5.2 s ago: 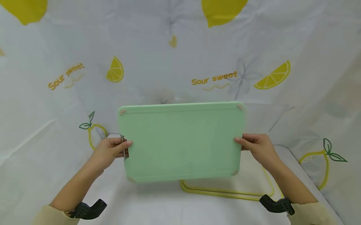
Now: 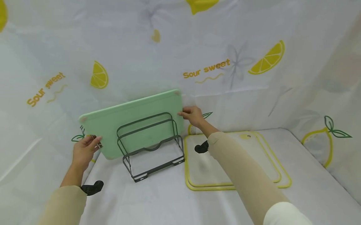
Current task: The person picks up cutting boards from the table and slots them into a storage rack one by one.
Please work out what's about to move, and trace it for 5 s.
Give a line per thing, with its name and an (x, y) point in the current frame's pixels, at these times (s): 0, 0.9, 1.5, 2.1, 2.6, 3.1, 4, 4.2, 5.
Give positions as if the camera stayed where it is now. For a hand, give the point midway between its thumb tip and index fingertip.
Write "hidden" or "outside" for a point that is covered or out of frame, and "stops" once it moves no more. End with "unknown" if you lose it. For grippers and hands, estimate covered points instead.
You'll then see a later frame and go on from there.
left hand: (103, 137) (94, 133) (104, 140) (160, 167) (183, 173) (200, 175) (208, 182) stops
right hand: (184, 115) (209, 139) (236, 155) (256, 167) (261, 175) (263, 178) (265, 175) (265, 175) (263, 177)

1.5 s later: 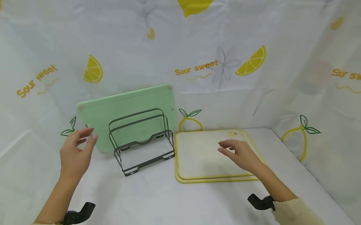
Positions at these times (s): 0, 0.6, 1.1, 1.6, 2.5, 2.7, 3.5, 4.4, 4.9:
left hand: (97, 132) (151, 158) (174, 166) (189, 168) (196, 175) (196, 175) (197, 175) (198, 179) (198, 180)
right hand: (223, 148) (240, 160) (245, 168) (247, 171) (249, 168) (249, 169) (247, 170) (249, 173) (251, 175)

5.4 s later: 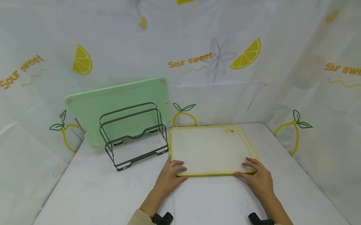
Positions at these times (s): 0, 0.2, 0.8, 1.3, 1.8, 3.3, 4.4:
left hand: (191, 174) (191, 175) (191, 174) (190, 174) (191, 173) (191, 169) (190, 167)
right hand: (244, 171) (244, 170) (244, 170) (244, 171) (245, 171) (248, 167) (250, 166)

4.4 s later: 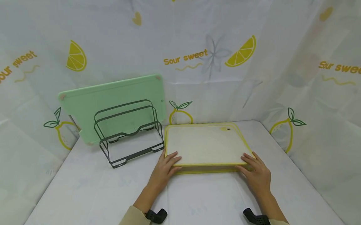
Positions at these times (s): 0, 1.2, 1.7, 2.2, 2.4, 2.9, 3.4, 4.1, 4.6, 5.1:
left hand: (185, 164) (183, 162) (183, 163) (183, 162) (183, 163) (183, 162) (184, 161) (184, 161) (183, 160) (182, 157)
right hand: (245, 163) (248, 162) (250, 161) (251, 162) (251, 161) (252, 160) (255, 156) (255, 155) (256, 154) (255, 151)

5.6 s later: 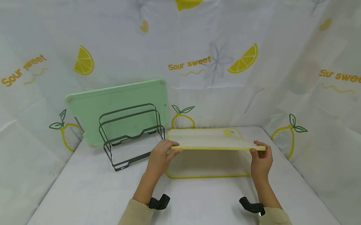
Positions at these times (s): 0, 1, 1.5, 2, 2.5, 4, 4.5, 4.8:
left hand: (184, 149) (177, 137) (175, 138) (176, 136) (176, 135) (172, 133) (170, 138) (170, 140)
right hand: (259, 145) (259, 139) (260, 139) (263, 136) (269, 137) (264, 136) stops

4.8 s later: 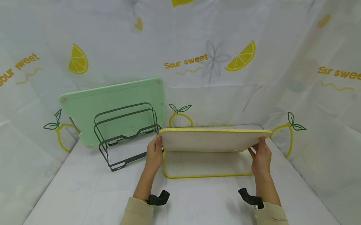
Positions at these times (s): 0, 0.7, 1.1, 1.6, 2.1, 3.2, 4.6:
smaller white cutting board with yellow rim: (211, 140) (211, 140) (211, 140) (210, 140) (209, 140) (208, 140) (204, 137)
left hand: (167, 140) (167, 142) (164, 145) (163, 144) (162, 144) (167, 137) (160, 135)
right hand: (262, 137) (260, 140) (259, 139) (258, 138) (257, 140) (255, 138) (253, 138)

